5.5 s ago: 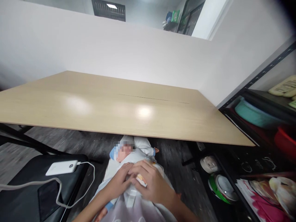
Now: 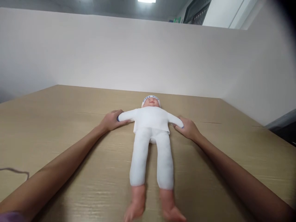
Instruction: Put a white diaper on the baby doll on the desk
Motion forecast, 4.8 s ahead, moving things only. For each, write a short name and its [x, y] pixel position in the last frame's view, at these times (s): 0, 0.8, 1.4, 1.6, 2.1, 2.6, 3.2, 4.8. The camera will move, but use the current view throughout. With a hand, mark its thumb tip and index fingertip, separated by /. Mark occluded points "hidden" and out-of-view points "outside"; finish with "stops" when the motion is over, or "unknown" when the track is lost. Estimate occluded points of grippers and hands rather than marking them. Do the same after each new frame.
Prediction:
baby doll in white clothes: [152, 125] [150, 112] stops
left hand: [130, 121]/[125, 116] [119, 108]/[119, 109] [116, 109]/[117, 109] [115, 114]/[116, 112] [100, 210]/[110, 185] outside unknown
right hand: [174, 125]/[176, 123] [184, 115]/[181, 115] [183, 115]/[183, 116] [185, 119]/[185, 117] outside outside unknown

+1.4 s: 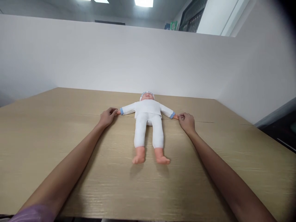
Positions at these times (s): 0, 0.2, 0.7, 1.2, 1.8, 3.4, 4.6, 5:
baby doll in white clothes: [148, 113] [149, 114] [149, 114] [149, 114] [149, 114] [149, 114] [142, 107] [147, 114]
white diaper: outside outside outside outside outside [148, 219] [147, 141] [148, 141]
left hand: [116, 110]/[117, 111] [116, 116]/[116, 113] [107, 195]/[113, 177] outside unknown
right hand: [179, 115]/[179, 116] [181, 119]/[180, 117] outside outside outside [144, 205]/[138, 177] [152, 125]/[149, 122] [163, 136]/[156, 125]

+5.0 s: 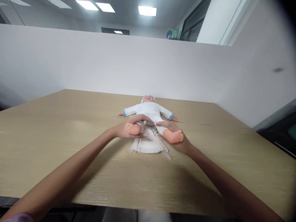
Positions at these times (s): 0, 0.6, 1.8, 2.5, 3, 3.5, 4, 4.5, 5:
baby doll in white clothes: [148, 115] [149, 116] [148, 118] [148, 123] stops
white diaper: [149, 141] [149, 141] [149, 124] [149, 129] [149, 129] [150, 129] [149, 132] stops
left hand: [146, 137]/[153, 124] [132, 140]/[142, 137] [143, 111]/[141, 117] [120, 118]/[119, 119] [118, 118]/[117, 120] [146, 116]/[146, 116] [163, 130]/[161, 121] [164, 132]/[161, 120] [156, 124]/[158, 112]
right hand: [162, 135]/[157, 124] [172, 139]/[163, 140] [156, 113]/[154, 117] [174, 125]/[175, 123] [176, 125]/[176, 122] [169, 132]/[174, 133] [168, 133]/[174, 135] [161, 119]/[165, 125] [158, 130]/[153, 121]

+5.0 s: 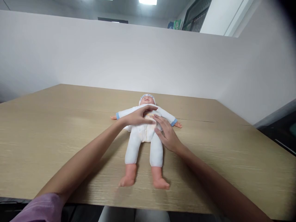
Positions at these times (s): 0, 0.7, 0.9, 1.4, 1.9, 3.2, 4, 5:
left hand: [155, 121]/[158, 109] [130, 119]/[126, 122] [127, 127]/[121, 128] [131, 113]/[125, 119] [137, 114]/[134, 115] [144, 141]/[136, 143] [143, 140]/[137, 135] [139, 134]/[140, 134]
right hand: [157, 128]/[152, 118] [156, 128]/[152, 117] [142, 121]/[139, 118] [133, 122]/[134, 113] [141, 115]/[138, 110] [150, 147]/[150, 143] [150, 141]/[153, 138] [153, 138]/[155, 137]

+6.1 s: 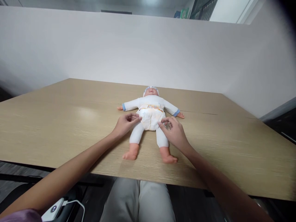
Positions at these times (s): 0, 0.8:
left hand: [143, 118]/[140, 118] [134, 106]/[134, 100]
right hand: [160, 122]/[162, 123] [168, 109]/[168, 101]

